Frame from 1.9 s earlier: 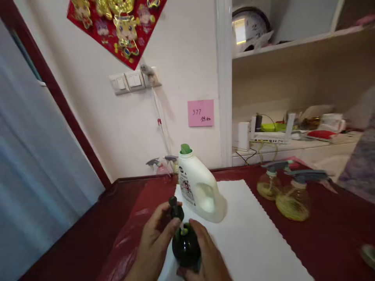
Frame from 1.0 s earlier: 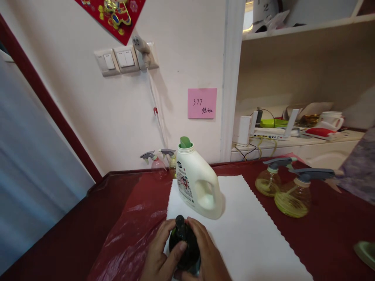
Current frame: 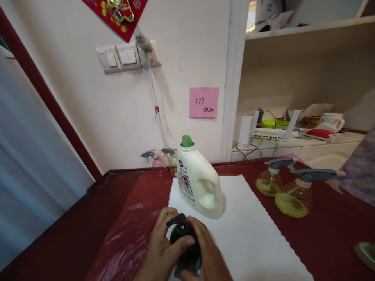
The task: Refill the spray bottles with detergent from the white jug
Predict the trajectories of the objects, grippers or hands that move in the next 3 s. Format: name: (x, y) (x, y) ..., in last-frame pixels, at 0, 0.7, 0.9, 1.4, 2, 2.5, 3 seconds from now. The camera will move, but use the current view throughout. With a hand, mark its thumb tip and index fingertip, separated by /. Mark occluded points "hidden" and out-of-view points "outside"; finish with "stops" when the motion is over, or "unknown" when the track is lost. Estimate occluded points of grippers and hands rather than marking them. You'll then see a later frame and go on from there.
left hand: (193, 236)/(187, 224) (195, 234)/(186, 225) (188, 235)/(184, 217) (194, 236)/(186, 228) (192, 236)/(187, 224) (180, 232)/(180, 215) (179, 229)/(180, 209)
right hand: (184, 274)/(189, 220) (185, 273)/(188, 220) (185, 274)/(189, 220) (181, 276)/(190, 220) (184, 276)/(187, 221) (172, 278)/(184, 217) (170, 273)/(183, 214)

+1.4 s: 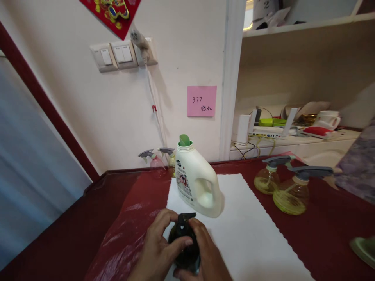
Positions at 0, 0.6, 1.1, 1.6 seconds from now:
left hand: (192, 236)/(184, 228) (191, 235)/(186, 224) (178, 232)/(179, 215) (177, 229)/(179, 209)
right hand: (180, 275)/(188, 220) (183, 276)/(185, 220) (171, 279)/(182, 217) (169, 274)/(182, 214)

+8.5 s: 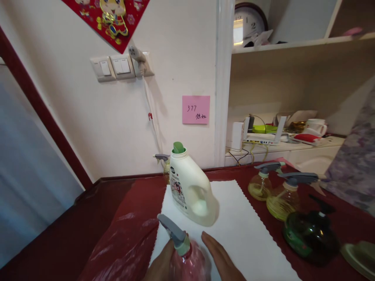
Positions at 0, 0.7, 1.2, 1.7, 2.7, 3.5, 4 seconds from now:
pink spray bottle: (190, 265) (185, 266) (183, 265) (185, 267) (185, 259) (185, 259) (172, 236)
grey trigger spray head with tube: (175, 233) (170, 228) (165, 223) (130, 220) (117, 234) (109, 244) (109, 244)
white detergent jug: (190, 188) (190, 188) (190, 188) (190, 188) (190, 188) (187, 196) (187, 197)

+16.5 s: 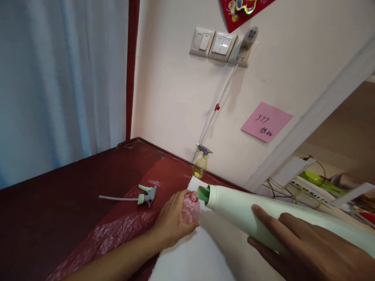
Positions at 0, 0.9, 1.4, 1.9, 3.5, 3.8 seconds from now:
grey trigger spray head with tube: (147, 197) (147, 197) (147, 197) (147, 197) (172, 141) (205, 142)
white detergent jug: hidden hidden (262, 221) (252, 208) (241, 205) (241, 205)
left hand: (193, 223)/(191, 194) (192, 222)/(191, 193) (190, 218)/(188, 191) (191, 217)/(186, 186) (176, 157)/(172, 151) (209, 152)/(202, 146)

